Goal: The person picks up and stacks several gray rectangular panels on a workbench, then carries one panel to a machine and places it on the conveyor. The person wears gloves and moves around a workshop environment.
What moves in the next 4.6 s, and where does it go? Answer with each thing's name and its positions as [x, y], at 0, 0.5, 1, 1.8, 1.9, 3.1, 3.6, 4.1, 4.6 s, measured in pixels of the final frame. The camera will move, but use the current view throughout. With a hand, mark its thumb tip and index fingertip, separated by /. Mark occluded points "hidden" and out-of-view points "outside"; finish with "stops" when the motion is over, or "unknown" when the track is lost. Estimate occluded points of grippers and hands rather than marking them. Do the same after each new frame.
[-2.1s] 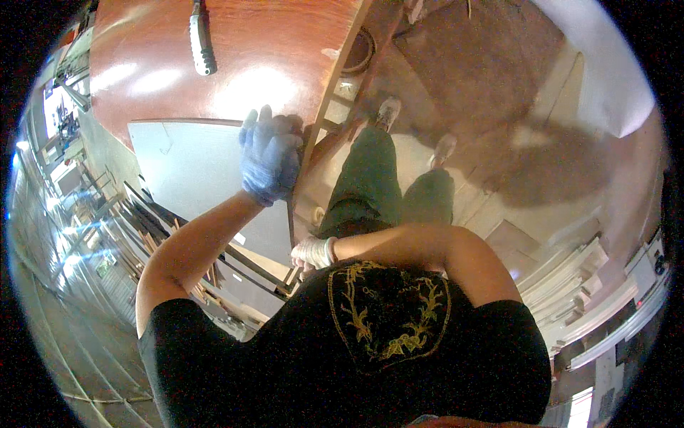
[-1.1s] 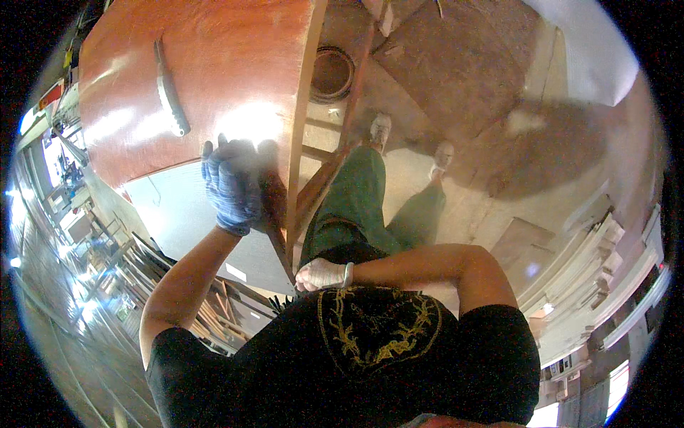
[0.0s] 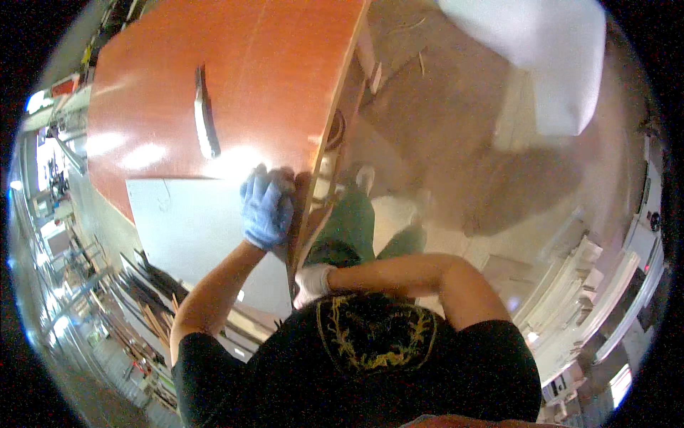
gray rectangular panel with white label: [203, 233] [197, 230] [197, 225] [193, 232] [194, 230] [223, 200] [224, 206] [213, 202] [208, 196]
left hand: [287, 198]/[288, 186] [285, 179]/[286, 176] [291, 177]/[292, 171] [297, 182]/[295, 173] [298, 183]/[296, 173] [281, 243]/[257, 231] [349, 155]/[332, 131] [335, 148]/[319, 132] [336, 151]/[327, 135]
right hand: [295, 304]/[310, 289] [301, 294]/[308, 286] [309, 281]/[315, 275] [323, 276]/[320, 274] [325, 276]/[322, 274] [299, 252]/[306, 258] [337, 247]/[348, 251] [336, 246]/[334, 246] [405, 185]/[407, 199]

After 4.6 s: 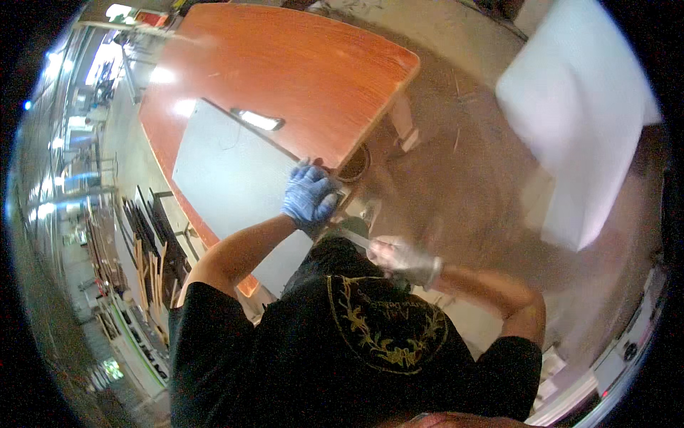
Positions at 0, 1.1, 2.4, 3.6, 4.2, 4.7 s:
gray rectangular panel with white label: [235, 184] [242, 184] [199, 189] stops
thin metal scraper blade: [356, 238] [392, 230] hidden hidden hidden hidden
left hand: [334, 199]/[334, 184] [353, 167]/[307, 163] [389, 206]/[355, 205] [324, 368]/[325, 367] [304, 380]/[306, 376] [299, 377]/[300, 375]
right hand: [371, 243]/[370, 254] [393, 225]/[400, 239] outside [223, 334]/[224, 330] [234, 341]/[223, 331] [235, 341]/[223, 328]

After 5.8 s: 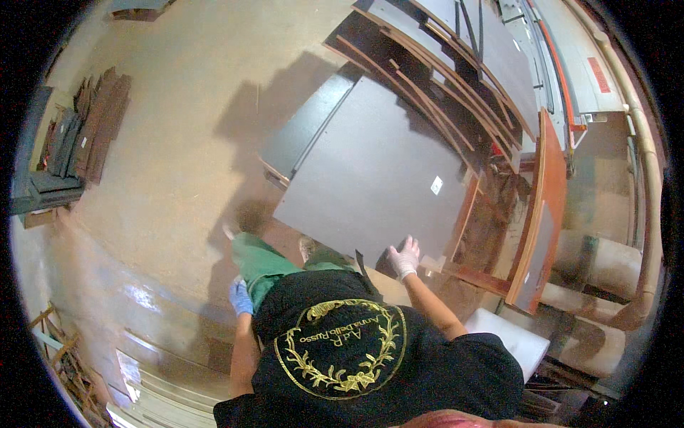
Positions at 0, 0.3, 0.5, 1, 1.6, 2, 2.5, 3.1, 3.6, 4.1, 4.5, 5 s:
gray panel with label near corner: [414, 0] [414, 0] [414, 0] [414, 0] [407, 11] [414, 40] [422, 47] [447, 18] [436, 1] [434, 1] [434, 19] [433, 3]
left hand: [244, 282]/[242, 278] [177, 254]/[176, 249] [140, 224]/[141, 222] [176, 98]/[180, 95] [198, 56]/[201, 57] [228, 19]/[230, 22] [208, 33]/[210, 37] [192, 62]/[194, 65] [222, 59]/[227, 53] [222, 57]/[227, 52] [222, 54]/[226, 51] [234, 55]/[242, 49]
right hand: [392, 249]/[411, 236] [357, 193]/[377, 187] [328, 152]/[348, 150] [380, 2]/[374, 19] [388, 3]/[384, 11] [394, 33]/[389, 44] [399, 38]/[388, 44] [404, 16]/[391, 19] outside outside outside/[390, 4] [236, 149]/[239, 151]

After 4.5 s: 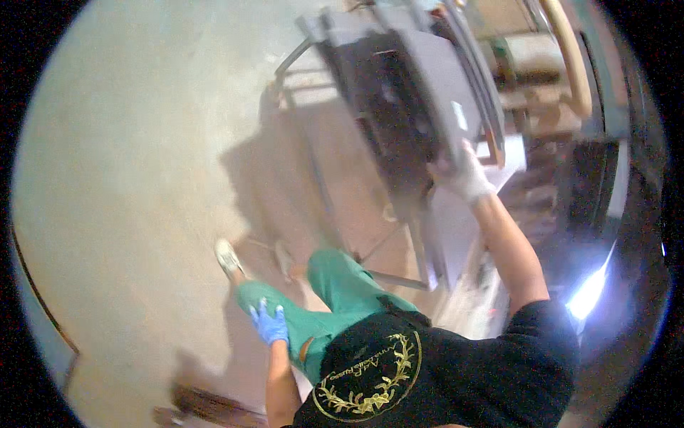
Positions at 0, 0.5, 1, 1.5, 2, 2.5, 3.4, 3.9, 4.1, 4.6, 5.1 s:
gray panel with label near corner: [444, 91] [258, 134] stops
gray panel with round hinge holes: hidden hidden hidden hidden hidden hidden [502, 89] [500, 78] [495, 79] [475, 105] [470, 111]
left hand: [281, 310]/[262, 301] [300, 298]/[282, 285] [444, 302]/[447, 287] [473, 270]/[470, 260] [563, 282]/[572, 281] unknown
right hand: [462, 138]/[445, 145] [439, 313]/[430, 310] [445, 359]/[440, 356] [481, 325]/[477, 322] [499, 283]/[496, 280] [507, 205]/[502, 203] [498, 129]/[494, 128] [479, 104]/[474, 104] [474, 91]/[469, 91] [468, 59]/[456, 43] [464, 54]/[456, 45]

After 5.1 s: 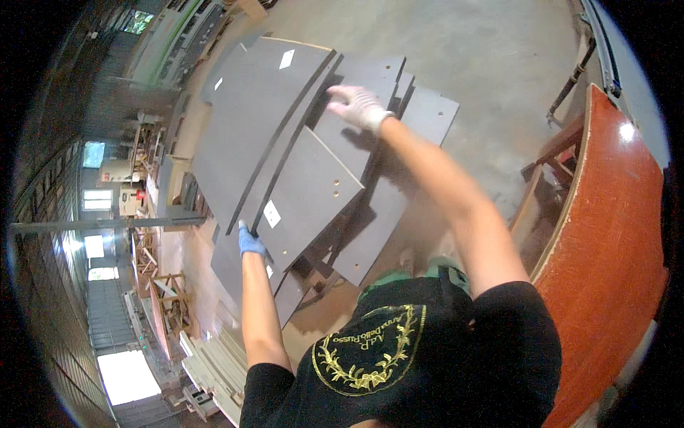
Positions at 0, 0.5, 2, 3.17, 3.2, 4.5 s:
gray panel with round hinge holes: [305, 203] [304, 202] [269, 215] [261, 218] [262, 215] [256, 224]
left hand: [241, 218]/[254, 213] [259, 238]/[272, 236] [261, 242]/[284, 238] [247, 245]/[271, 238] stops
right hand: [335, 105]/[336, 88] [387, 105]/[390, 92] [399, 136]/[406, 135] [331, 218]/[330, 217] [328, 222]/[326, 223] [342, 232]/[333, 238]

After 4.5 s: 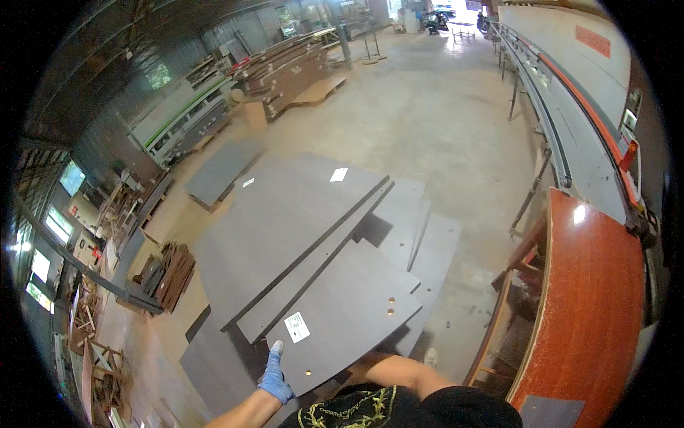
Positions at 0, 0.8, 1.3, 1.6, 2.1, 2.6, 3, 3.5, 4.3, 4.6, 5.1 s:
gray rectangular panel with white label: [550, 413] [550, 413] [550, 413] [550, 413] [550, 413] [550, 413] [550, 413] [550, 413] outside outside [512, 357]
gray rectangular panel with pale edge and label: [401, 219] [401, 219] [402, 237] [402, 242] [422, 265] [445, 301] [461, 348] [470, 382] outside outside [498, 358]
gray panel with round hinge holes: [342, 310] [341, 315] [344, 316] [345, 318] [344, 322] [346, 311] [344, 301] [330, 266] [328, 249] stops
left hand: [279, 342]/[303, 344] [277, 340]/[304, 344] [280, 342]/[305, 346] [280, 341]/[305, 345] [283, 341]/[307, 343] [298, 337]/[327, 334] [290, 327]/[313, 322] [295, 290]/[307, 295] [474, 401]/[488, 387] [484, 396]/[496, 382] [457, 284]/[450, 270]
right hand: [366, 342]/[354, 348] [381, 290]/[370, 290] [373, 332]/[362, 335] [347, 317]/[336, 320] [436, 305]/[434, 310] [513, 357]/[510, 352] [526, 409]/[519, 403] outside outside outside outside

